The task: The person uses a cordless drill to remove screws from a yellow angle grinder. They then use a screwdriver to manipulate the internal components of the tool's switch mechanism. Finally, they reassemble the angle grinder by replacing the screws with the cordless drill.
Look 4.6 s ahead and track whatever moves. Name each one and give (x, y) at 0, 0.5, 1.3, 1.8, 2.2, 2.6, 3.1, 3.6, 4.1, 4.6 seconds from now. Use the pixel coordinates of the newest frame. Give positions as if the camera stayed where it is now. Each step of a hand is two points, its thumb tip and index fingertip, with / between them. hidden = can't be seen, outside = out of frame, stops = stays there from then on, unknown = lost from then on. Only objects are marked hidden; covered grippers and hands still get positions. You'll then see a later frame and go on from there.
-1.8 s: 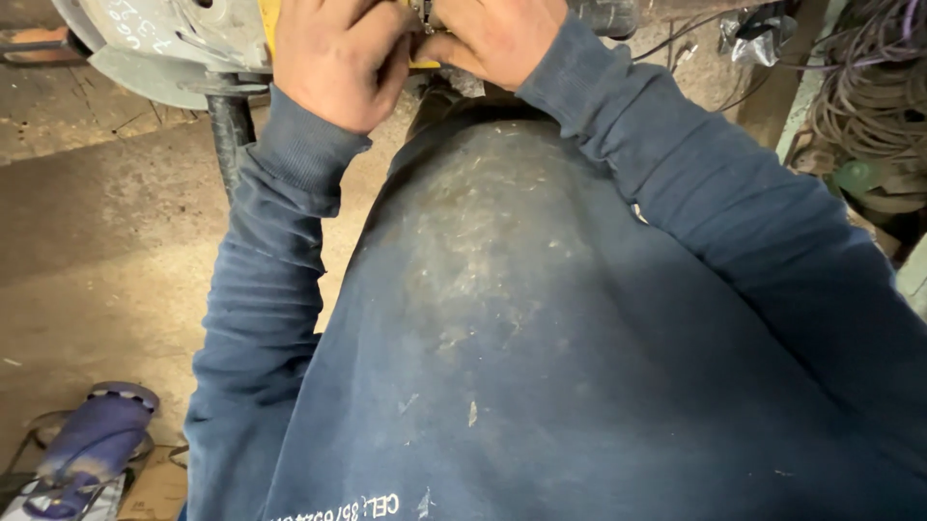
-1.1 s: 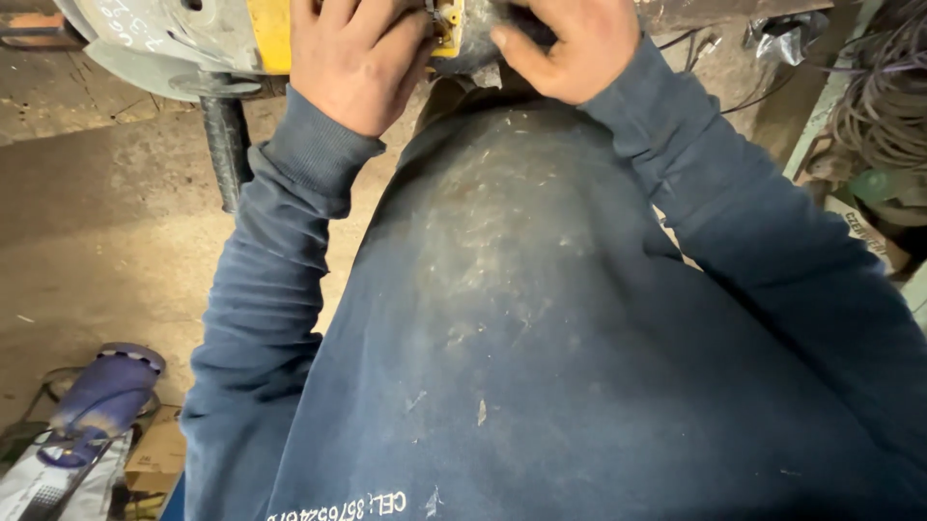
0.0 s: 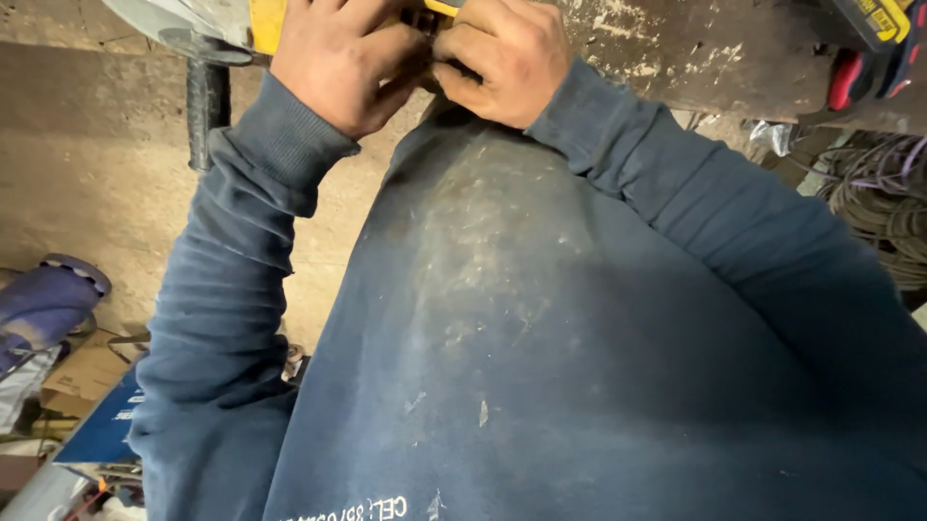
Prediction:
yellow and black cordless drill: (878, 20) (878, 20) (878, 20) (878, 20) (878, 20) (878, 20) (878, 20) (878, 20) outside (867, 19)
left hand: (406, 73)/(405, 53) (405, 76)/(405, 52) (401, 64)/(404, 35) (404, 67)/(400, 52) (406, 67)/(394, 48) (398, 68)/(402, 51) (469, 144)/(451, 72) (461, 144)/(450, 96) (459, 179)/(447, 121) (461, 169)/(459, 114)
right hand: (447, 68)/(454, 56) (449, 68)/(450, 56) (444, 68)/(446, 54) (451, 69)/(448, 57) (443, 72)/(442, 56) (446, 71)/(442, 56) outside outside outside outside

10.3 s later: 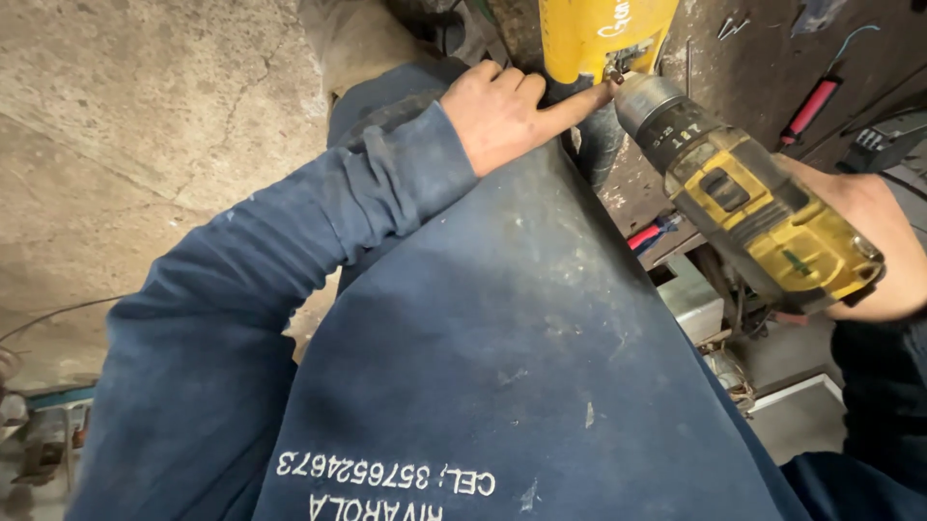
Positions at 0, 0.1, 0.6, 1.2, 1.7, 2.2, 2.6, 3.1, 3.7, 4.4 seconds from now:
yellow and black cordless drill: (760, 214) (750, 224) (713, 227) (701, 225) (710, 225) (841, 192) (812, 201) (831, 202) (799, 192) (746, 192)
left hand: (531, 108)/(603, 83) (530, 110)/(603, 81) (538, 96)/(603, 33) (543, 70)/(599, 32) (543, 68)/(598, 34) (531, 81)/(584, 59) (526, 97)/(580, 67) (504, 129)/(575, 62) (538, 135)/(611, 67) outside
right hand: (804, 237)/(804, 175) (761, 240)/(761, 176) (699, 249)/(701, 195) (708, 226)/(702, 177) (713, 224)/(712, 181) (765, 214)/(790, 169) (744, 204)/(761, 187) (795, 177)/(785, 173) (772, 165)/(771, 156) (690, 219)/(726, 233)

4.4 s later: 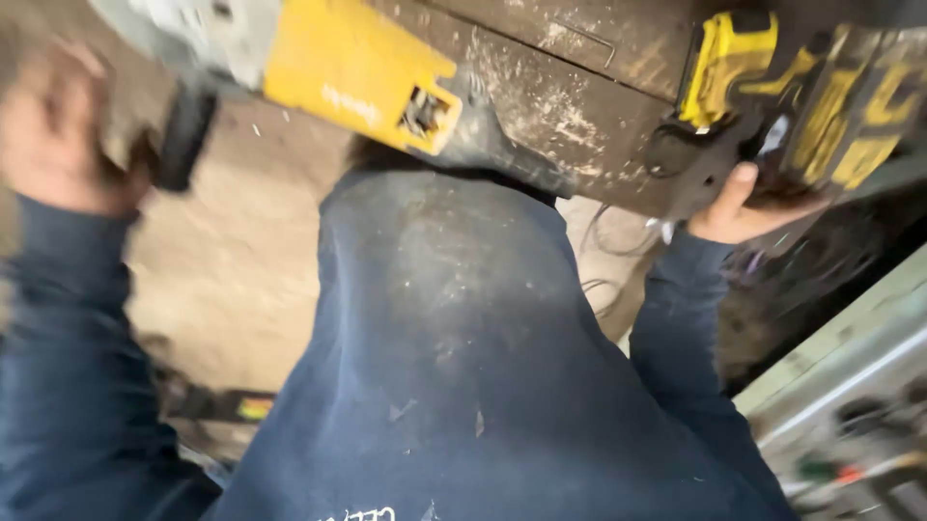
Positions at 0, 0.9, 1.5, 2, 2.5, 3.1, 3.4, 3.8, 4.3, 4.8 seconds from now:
yellow angle grinder: (340, 65) outside (337, 36) (361, 5) outside (364, 39) (386, 25) stops
yellow and black cordless drill: (804, 98) (784, 92) (769, 87) stops
small carbon brush with copper lead: hidden hidden hidden hidden hidden hidden hidden hidden (482, 40) (462, 45)
left hand: (132, 133)/(91, 74) (143, 24)/outside outside unknown
right hand: (744, 159)/(826, 155) (505, 106)/(540, 73) (491, 119)/(523, 86) (487, 91)/(528, 55) (504, 91)/(530, 43) (513, 72)/(528, 29) unknown

